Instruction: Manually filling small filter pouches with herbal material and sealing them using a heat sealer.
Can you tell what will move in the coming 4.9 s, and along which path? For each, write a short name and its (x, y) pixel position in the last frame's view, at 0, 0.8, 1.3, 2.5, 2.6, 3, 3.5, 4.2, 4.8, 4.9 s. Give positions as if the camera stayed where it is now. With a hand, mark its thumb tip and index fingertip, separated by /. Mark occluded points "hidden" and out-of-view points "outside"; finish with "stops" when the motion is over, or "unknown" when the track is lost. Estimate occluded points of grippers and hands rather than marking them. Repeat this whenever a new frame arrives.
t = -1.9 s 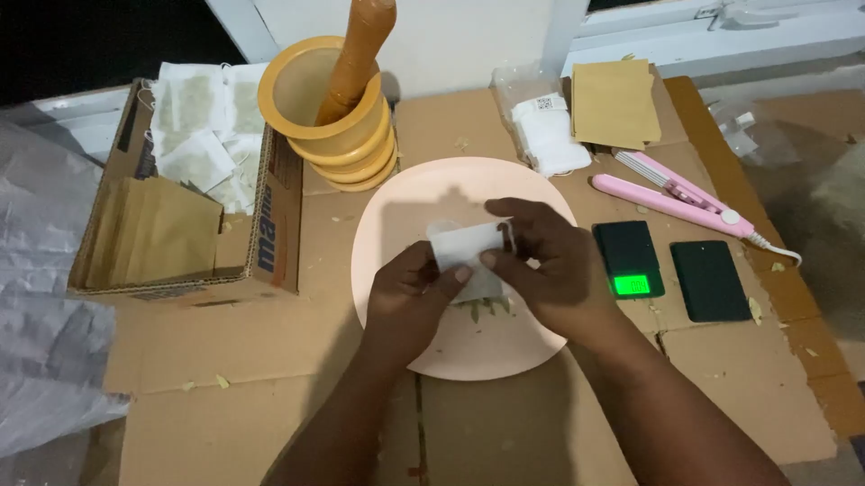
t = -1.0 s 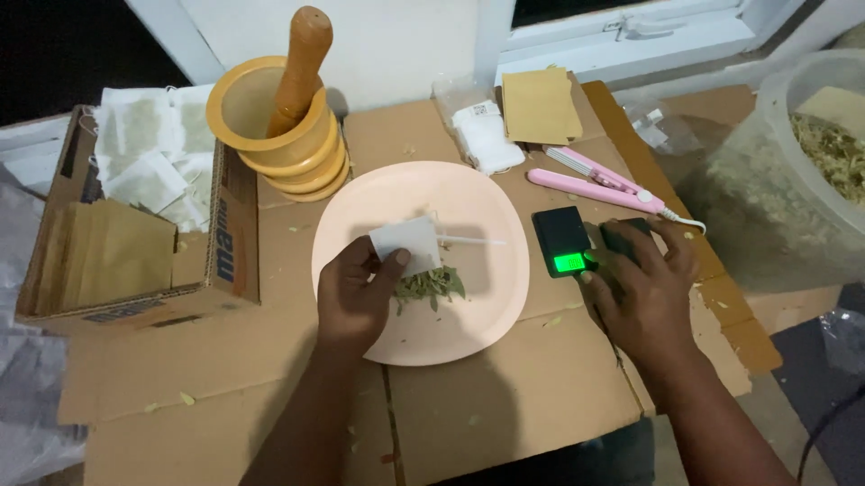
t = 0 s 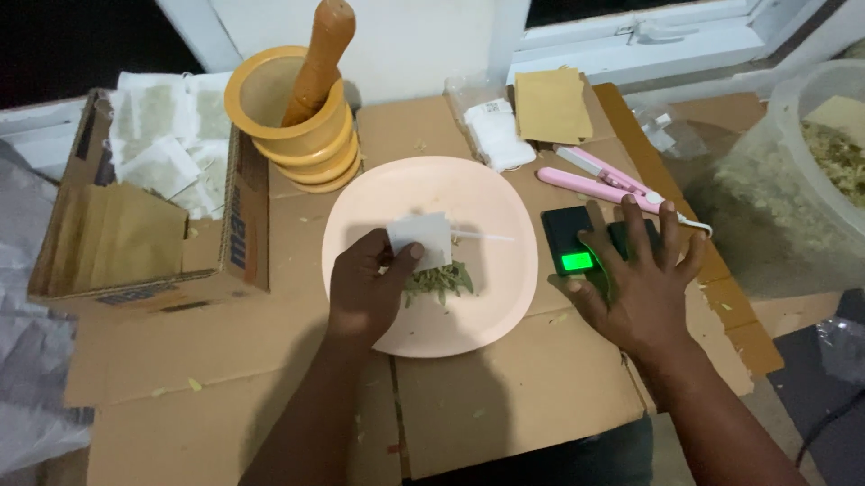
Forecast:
white filter pouch with herbs: (420, 242) (422, 241) (422, 241) (434, 249) (442, 252) (448, 254) (559, 229) (577, 214) (570, 217) (570, 217)
left hand: (415, 249)/(394, 273) (414, 249)/(398, 271) (415, 250)/(402, 269) (428, 254)/(423, 269) (436, 260)/(407, 283) (440, 258)/(438, 255) (444, 258)/(444, 247) (439, 262)/(442, 253) (428, 257)/(432, 247) (423, 250)/(422, 242)
right hand: (566, 281)/(581, 234) (620, 256)/(611, 248) (612, 254)/(609, 249) (646, 255)/(639, 240) (625, 249)/(620, 232) (472, 267)/(476, 211) (570, 220)/(590, 171) (589, 208)/(595, 173) (647, 195)/(657, 177) (667, 197)/(673, 175)

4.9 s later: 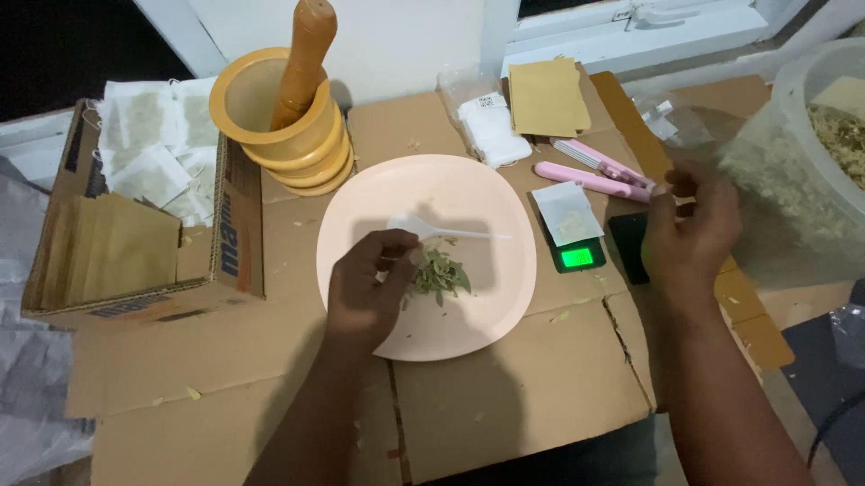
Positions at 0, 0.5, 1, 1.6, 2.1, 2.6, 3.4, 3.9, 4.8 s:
white filter pouch with herbs: (566, 213) (566, 213) (566, 213) (566, 213) (568, 215) (572, 217) (408, 240) (392, 236) (368, 232)
left hand: (416, 253)/(415, 244) (401, 244)/(401, 237) (404, 245)/(405, 239) (403, 245)/(406, 240) (401, 249)/(405, 238) (402, 247)/(405, 238) (414, 252)/(398, 219) (371, 232)/(373, 228) (341, 230)/(350, 228)
right hand: (668, 190)/(673, 167) (680, 189)/(686, 167) (677, 190)/(685, 168) (653, 188)/(658, 161) (557, 176)/(551, 181) (558, 185)/(556, 189) (428, 212)/(412, 211) (459, 195)/(448, 187) (464, 237)/(461, 232)

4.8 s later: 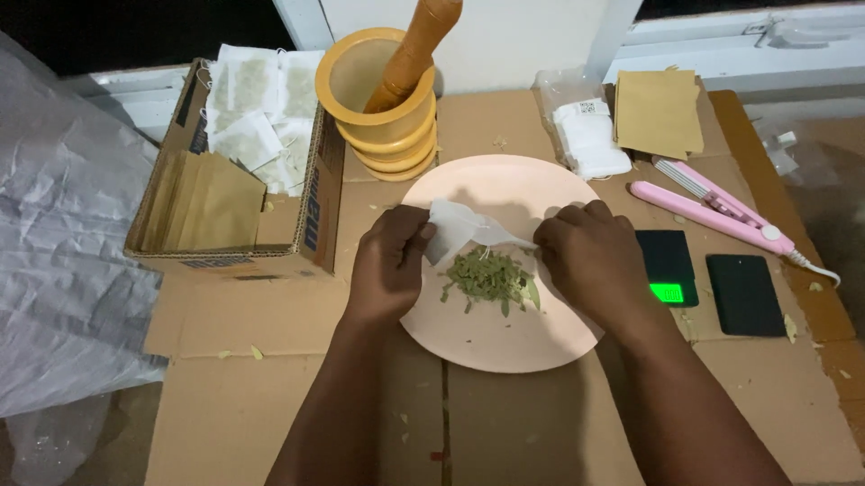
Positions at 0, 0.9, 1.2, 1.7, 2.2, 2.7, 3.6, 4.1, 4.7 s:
white filter pouch with herbs: (450, 231) (463, 239) (467, 226) (473, 229) (470, 227) (468, 229) (466, 221) (461, 217) (472, 219)
white plastic spoon: (520, 242) (518, 227) (526, 215) (517, 228) (514, 229) (513, 231) (511, 225) (516, 220) (520, 220)
left hand: (424, 224)/(432, 224) (434, 227)/(448, 202) (440, 245)/(430, 196) (444, 239)/(436, 210) (440, 234)/(430, 206) (440, 232)/(430, 207) (439, 232)/(426, 202) (434, 230)/(420, 199) (444, 241)/(434, 207)
right hand: (544, 250)/(540, 244) (557, 225)/(544, 218) (567, 217)/(561, 211) (547, 229)/(541, 219) (548, 232)/(538, 218) (546, 236)/(534, 220) (549, 229)/(540, 215) (553, 222)/(546, 208) (549, 224)/(544, 207)

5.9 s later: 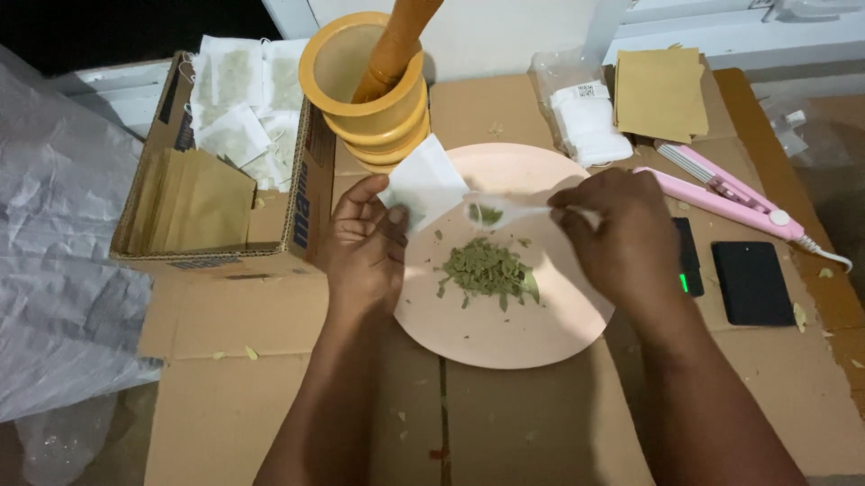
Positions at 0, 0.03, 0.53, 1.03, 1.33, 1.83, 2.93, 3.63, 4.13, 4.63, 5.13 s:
white filter pouch with herbs: (424, 184) (426, 184) (457, 196) (499, 224) (490, 237) (488, 250) (489, 260) (578, 199) (692, 212) (688, 218) (674, 227)
white plastic spoon: (526, 212) (520, 217) hidden hidden hidden hidden hidden (520, 234) stops
left hand: (404, 211)/(385, 182) (407, 211)/(387, 181) (447, 226)/(427, 193) (463, 235)/(471, 223) (481, 240)/(491, 233) (480, 239)/(486, 234) (469, 235)/(477, 233) (452, 226)/(450, 210) (463, 227)/(463, 210) (464, 229)/(464, 212) (468, 233)/(468, 217)
right hand: (565, 213)/(555, 200) (560, 217)/(550, 205) (505, 223)/(499, 199) (526, 222)/(523, 225) (507, 227)/(509, 232) (506, 232)/(505, 229) (502, 238)/(502, 224) (612, 172)/(619, 166) (725, 186)/(732, 184) (714, 195)/(720, 194) (699, 209)/(705, 217)

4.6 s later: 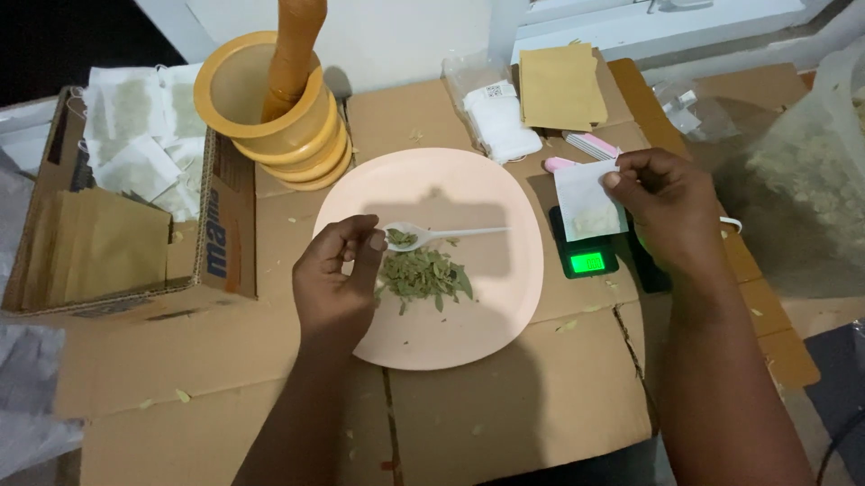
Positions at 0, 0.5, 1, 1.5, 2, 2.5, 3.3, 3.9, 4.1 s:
right hand: (608, 177)/(613, 176) (598, 192)/(604, 198) (651, 161)/(650, 153) (655, 162)/(651, 155) (654, 161)/(650, 157) (655, 161)/(648, 157) (631, 168)/(628, 169) (609, 181)/(610, 175) (606, 185)/(607, 172)

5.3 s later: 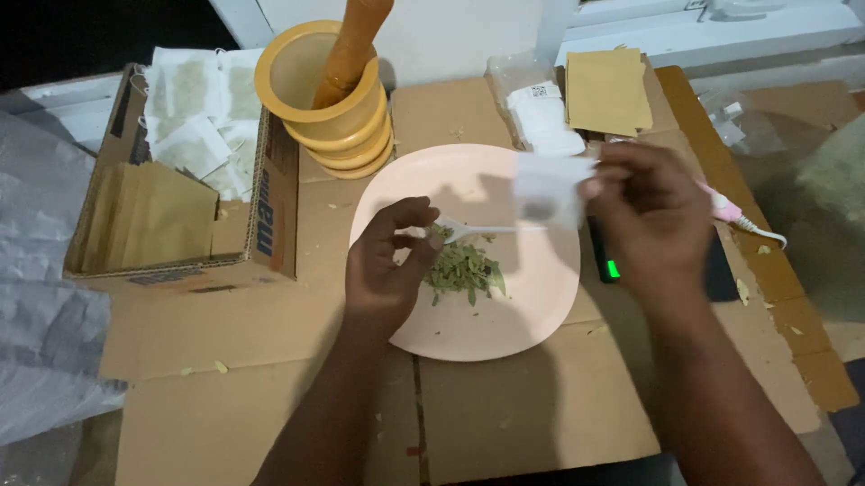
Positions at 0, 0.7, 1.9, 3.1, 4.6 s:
white filter pouch with herbs: (550, 190) (425, 231) (419, 242) (431, 248) (435, 251)
white plastic spoon: (487, 229) (487, 229) (502, 192) (497, 210) (506, 208)
left hand: (434, 237)/(426, 204) (408, 230)/(406, 223) (393, 221)/(410, 223) (414, 232)/(418, 254) (416, 235)/(431, 244)
right hand: (588, 182)/(601, 153) (477, 226)/(482, 197) (538, 195)/(527, 185) (542, 189)/(513, 194) (550, 192)/(527, 197)

